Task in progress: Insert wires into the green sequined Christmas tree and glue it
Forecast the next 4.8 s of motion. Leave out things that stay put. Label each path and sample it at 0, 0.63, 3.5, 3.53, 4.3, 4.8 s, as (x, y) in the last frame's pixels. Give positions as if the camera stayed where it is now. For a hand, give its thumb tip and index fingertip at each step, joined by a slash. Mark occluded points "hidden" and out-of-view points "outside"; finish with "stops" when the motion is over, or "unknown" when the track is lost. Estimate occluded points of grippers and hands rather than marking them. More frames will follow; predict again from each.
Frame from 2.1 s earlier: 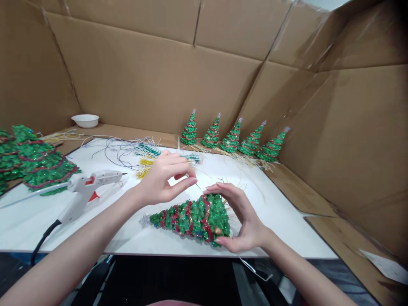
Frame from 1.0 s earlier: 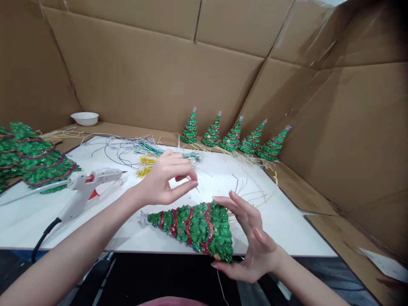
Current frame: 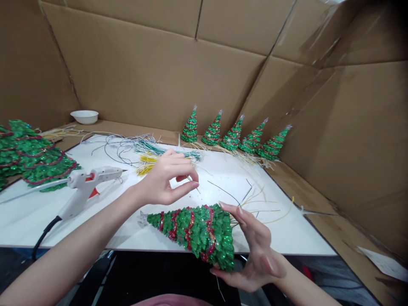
green sequined Christmas tree with red garland and wires: (199, 232) (199, 239) (197, 254) (197, 254) (197, 256) (198, 244)
right hand: (219, 258)/(268, 264) (217, 271)/(250, 247) unknown

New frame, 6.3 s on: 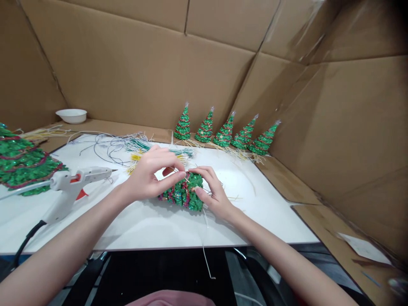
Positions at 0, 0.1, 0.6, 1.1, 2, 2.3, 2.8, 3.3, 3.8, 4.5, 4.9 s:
right hand: (194, 187)/(189, 172) (194, 181)/(188, 169) (194, 167)/(187, 166) (203, 170)/(197, 164) (197, 172)/(193, 168) (199, 172)/(196, 165) (205, 171)/(202, 183) (197, 181)/(193, 185) (198, 183)/(191, 184) stops

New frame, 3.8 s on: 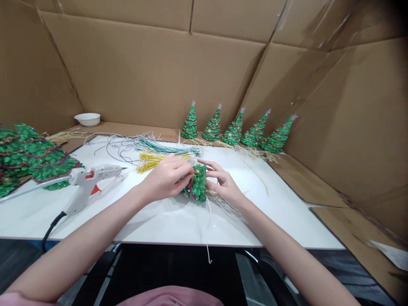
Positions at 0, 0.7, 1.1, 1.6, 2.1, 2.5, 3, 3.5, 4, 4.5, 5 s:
green sequined Christmas tree with red garland and wires: (193, 185) (191, 184) (189, 183) (187, 184) (184, 185) (184, 187) (184, 193) (187, 201) (189, 202) stops
thin yellow wire: hidden (190, 167) hidden hidden hidden hidden (175, 181) (173, 186) (174, 187) (173, 195) (170, 203)
left hand: (190, 173)/(190, 179) (189, 167)/(187, 171) (183, 172)/(180, 180) (178, 165)/(176, 172) (178, 169)/(176, 176) (176, 178)/(174, 185) (173, 180)/(172, 188) (171, 182)/(170, 191) (173, 183)/(170, 192) (174, 187)/(174, 194) (175, 190)/(180, 197)
right hand: (203, 180)/(197, 182) (204, 179)/(197, 181) (203, 177)/(197, 180) (204, 181)/(197, 182) (198, 189)/(193, 182) (201, 201)/(196, 191) (202, 218)/(197, 201) (206, 227)/(201, 213) (206, 225)/(200, 216) (208, 225)/(200, 217) (209, 225)/(205, 221)

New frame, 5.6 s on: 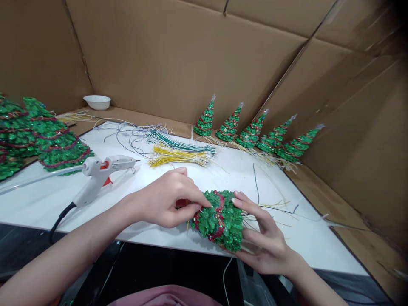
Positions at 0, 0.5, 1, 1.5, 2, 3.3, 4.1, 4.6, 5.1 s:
thin yellow wire: (189, 224) (183, 194) (178, 169) hidden hidden (186, 167) hidden hidden hidden
left hand: (197, 205)/(210, 214) (195, 211)/(209, 220) (197, 210)/(201, 223) (204, 203)/(207, 208) (207, 205)/(207, 212) (209, 206)/(208, 214) (210, 206)/(209, 209) (205, 203)/(206, 209) (203, 202)/(205, 208)
right hand: (233, 242)/(235, 241) (218, 248)/(225, 205) (215, 235)/(213, 213) (216, 235)/(217, 206) (217, 235)/(218, 204) (216, 236)/(218, 209) (216, 230)/(218, 203) stops

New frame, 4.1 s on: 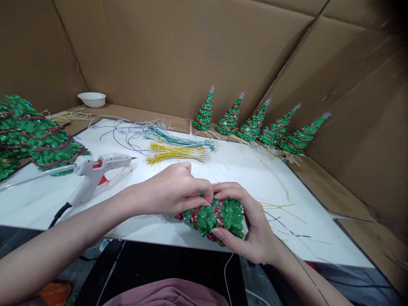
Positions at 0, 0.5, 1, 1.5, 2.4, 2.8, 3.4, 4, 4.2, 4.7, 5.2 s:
left hand: (207, 203)/(206, 206) (203, 199)/(204, 206) (200, 199)/(202, 205) (201, 193)/(205, 198) (201, 198)/(203, 205) (205, 200)/(205, 204) (206, 198)/(205, 203) (205, 194)/(204, 195) (205, 197)/(206, 198) (212, 189)/(199, 196) (209, 193)/(200, 199)
right hand: (214, 227)/(215, 200) (214, 228)/(215, 201) (214, 226)/(215, 202) (215, 224)/(215, 200) (214, 224)/(215, 199) (214, 224)/(215, 198) (215, 222)/(215, 198) (214, 218)/(215, 194) stops

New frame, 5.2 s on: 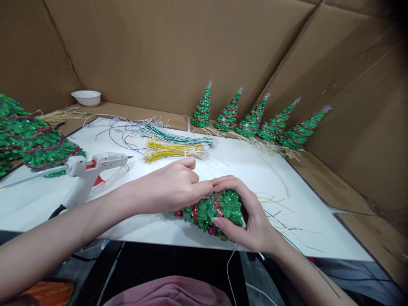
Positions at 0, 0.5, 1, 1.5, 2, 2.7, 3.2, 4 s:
thin yellow wire: hidden hidden hidden hidden (182, 189) (174, 204) (179, 205) (182, 205)
left hand: (207, 191)/(198, 197) (205, 192)/(203, 199) (205, 194)/(203, 201) (205, 194)/(203, 202) (202, 195)/(202, 202) (204, 193)/(204, 194) (212, 200)/(205, 198) (213, 202)/(206, 202)

